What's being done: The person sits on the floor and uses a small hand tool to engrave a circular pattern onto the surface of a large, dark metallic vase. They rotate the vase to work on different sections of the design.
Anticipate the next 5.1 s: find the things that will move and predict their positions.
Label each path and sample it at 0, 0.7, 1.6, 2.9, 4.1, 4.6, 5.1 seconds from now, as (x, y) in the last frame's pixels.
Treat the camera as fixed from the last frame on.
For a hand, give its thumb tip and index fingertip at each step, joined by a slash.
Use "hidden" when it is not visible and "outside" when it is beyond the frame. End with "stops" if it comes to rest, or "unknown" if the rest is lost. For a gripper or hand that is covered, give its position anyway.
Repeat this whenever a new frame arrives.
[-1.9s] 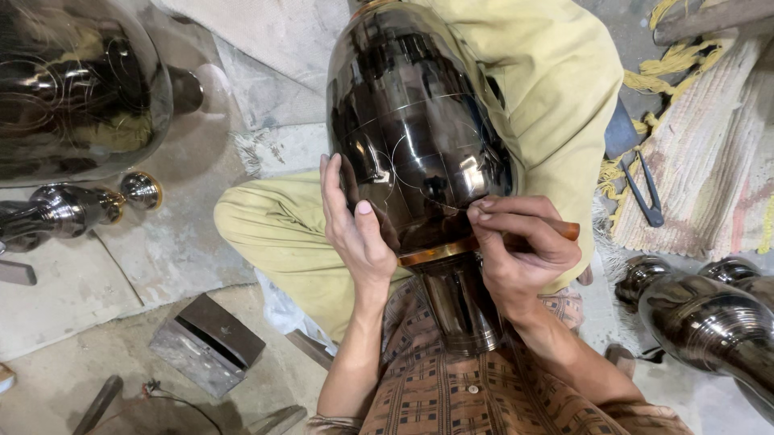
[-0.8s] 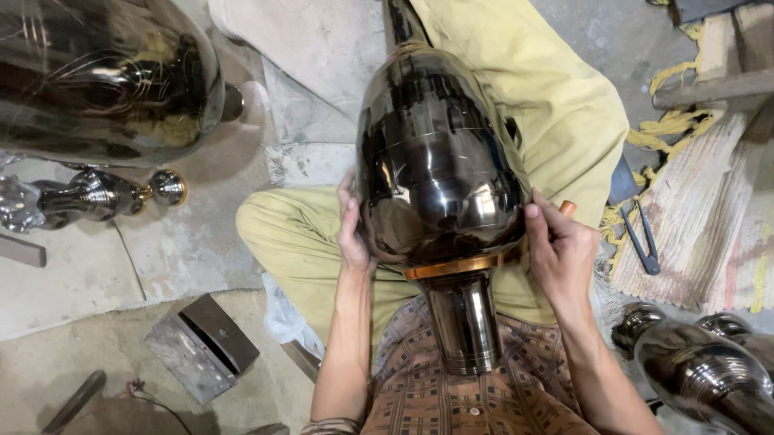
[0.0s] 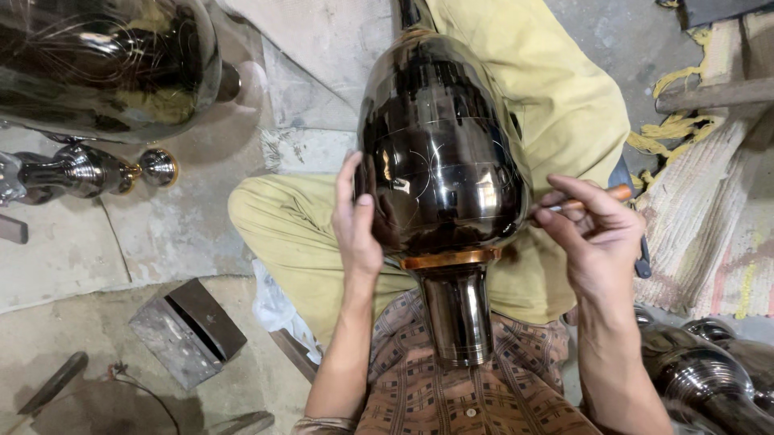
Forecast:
orange-handled engraving tool: (578, 204) (515, 173) (514, 172) (514, 176) (524, 187) (559, 207) (572, 193)
right hand: (541, 211)/(550, 180) (468, 188)/(470, 185) (470, 195)/(470, 197) (488, 203)/(481, 210) (507, 212)/(499, 223) (526, 222)/(533, 219) (537, 177)/(553, 155)

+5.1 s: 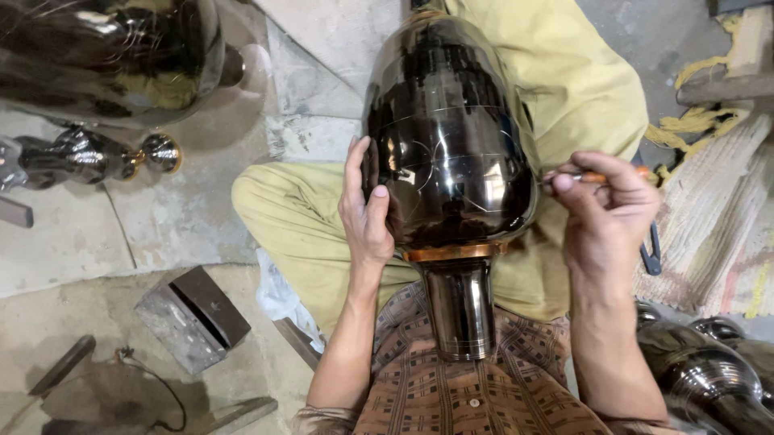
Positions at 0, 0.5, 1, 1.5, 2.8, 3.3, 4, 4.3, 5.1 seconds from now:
orange-handled engraving tool: (594, 178) (578, 189) (577, 192) (576, 196) (578, 206) (573, 212) (566, 223) (561, 229) (578, 188)
right hand: (556, 161)/(574, 137) (529, 182)/(542, 178) (529, 184)/(539, 185) (532, 187)/(540, 189) (532, 191)/(541, 196) (523, 200)/(534, 205) (517, 211)/(524, 216) (507, 215)/(517, 224) (560, 163)/(557, 201)

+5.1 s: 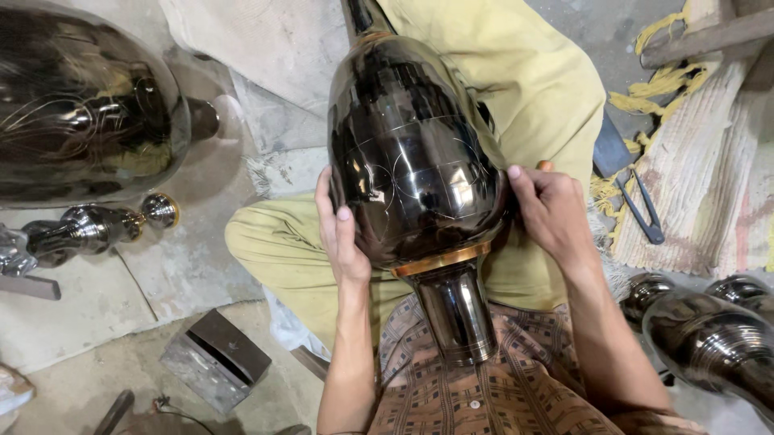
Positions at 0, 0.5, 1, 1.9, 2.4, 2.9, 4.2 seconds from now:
large dark metallic vase with copper ring: (416, 169) (408, 172) (406, 167) (396, 175) stops
orange-handled engraving tool: (536, 184) (509, 198) (507, 177) (468, 182) (468, 180) (468, 177) (474, 180)
left hand: (343, 208)/(327, 166) (330, 218)/(360, 198) (335, 225)/(323, 185) (344, 227)/(322, 185) (344, 228)/(322, 186) (346, 228)/(324, 185) (337, 228)/(322, 182)
right hand: (512, 163)/(521, 198) (475, 182)/(469, 161) (472, 198)/(469, 158) (427, 198)/(426, 196) (432, 200)/(429, 204) (435, 204)/(432, 208) (459, 207)/(442, 217)

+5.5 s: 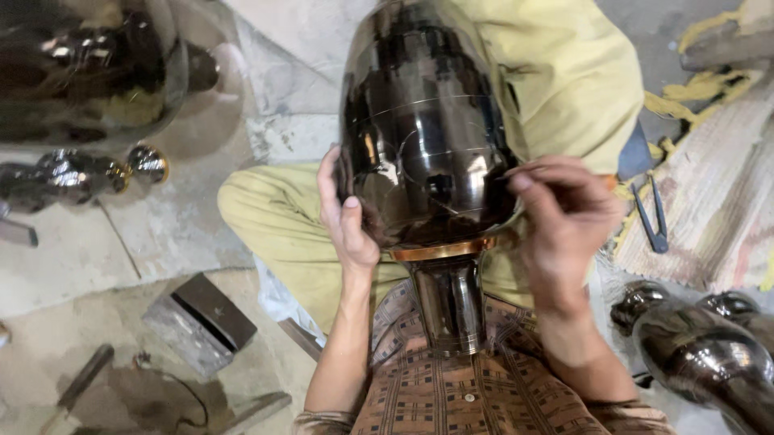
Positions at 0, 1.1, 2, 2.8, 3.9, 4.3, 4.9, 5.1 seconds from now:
orange-handled engraving tool: (562, 182) (557, 193) (557, 201) (553, 212) (544, 228) (539, 234) (539, 227) (593, 202)
right hand: (521, 178)/(532, 173) (505, 183)/(514, 185) (506, 189)/(515, 194) (499, 196)/(509, 204) (489, 211)/(500, 222) (480, 216)/(491, 228) (488, 219)/(491, 226) (579, 184)/(568, 173)

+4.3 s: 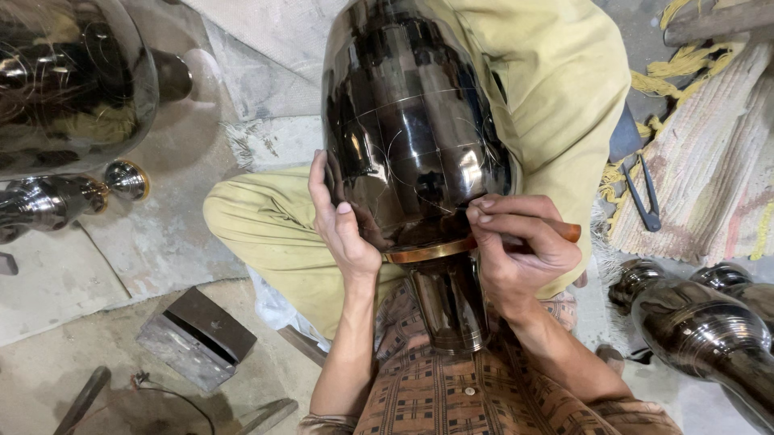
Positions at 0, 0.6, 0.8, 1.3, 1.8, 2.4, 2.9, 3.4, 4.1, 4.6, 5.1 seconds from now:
large dark metallic vase with copper ring: (417, 143) (419, 144) (421, 148) (414, 140) (410, 136) (402, 146) (403, 146) (403, 146) stops
orange-handled engraving tool: (532, 224) (532, 216) (585, 186) (544, 179) (560, 159) (496, 153) (497, 155) (498, 151) (500, 152) (506, 158) (516, 165)
left hand: (341, 204)/(321, 151) (343, 205)/(324, 151) (334, 201)/(324, 151) (318, 203)/(322, 157) (324, 199)/(310, 159) (344, 203)/(319, 159) stops
right hand: (471, 210)/(483, 221) (479, 212)/(483, 219) (570, 169)/(557, 158) (519, 164)/(511, 178) (515, 181)/(522, 131) (446, 169)/(448, 161) (455, 174)/(451, 178) (454, 175)/(451, 181) (469, 180)/(456, 190) (481, 186)/(467, 197) (492, 196)/(482, 203)

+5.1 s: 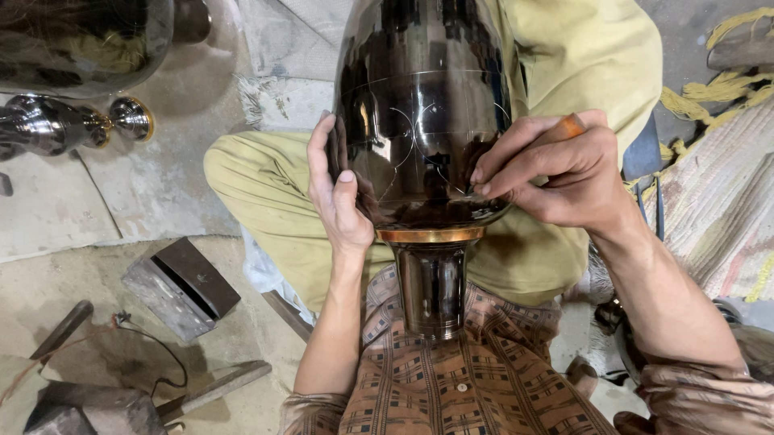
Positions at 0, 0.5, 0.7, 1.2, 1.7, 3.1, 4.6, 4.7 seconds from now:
large dark metallic vase with copper ring: (423, 123) (428, 122) (437, 121) (445, 118) (444, 115) (442, 116) (443, 122) (439, 122)
orange-handled engraving tool: (537, 153) (544, 157) (587, 145) (574, 182) (572, 184) (559, 207) (563, 182) (557, 183)
left hand: (348, 172)/(330, 117) (348, 173)/(331, 117) (352, 175)/(334, 119) (358, 176)/(340, 122) (358, 178)/(338, 122) (358, 174)/(340, 115) (322, 129)/(341, 97) (323, 132)/(338, 99)
right hand: (505, 183)/(494, 188) (508, 190)/(502, 193) (549, 146)/(561, 143) (527, 174)/(539, 172) (525, 173)/(538, 175) (508, 187)/(517, 196) (552, 184)/(548, 154) (547, 193)/(543, 153)

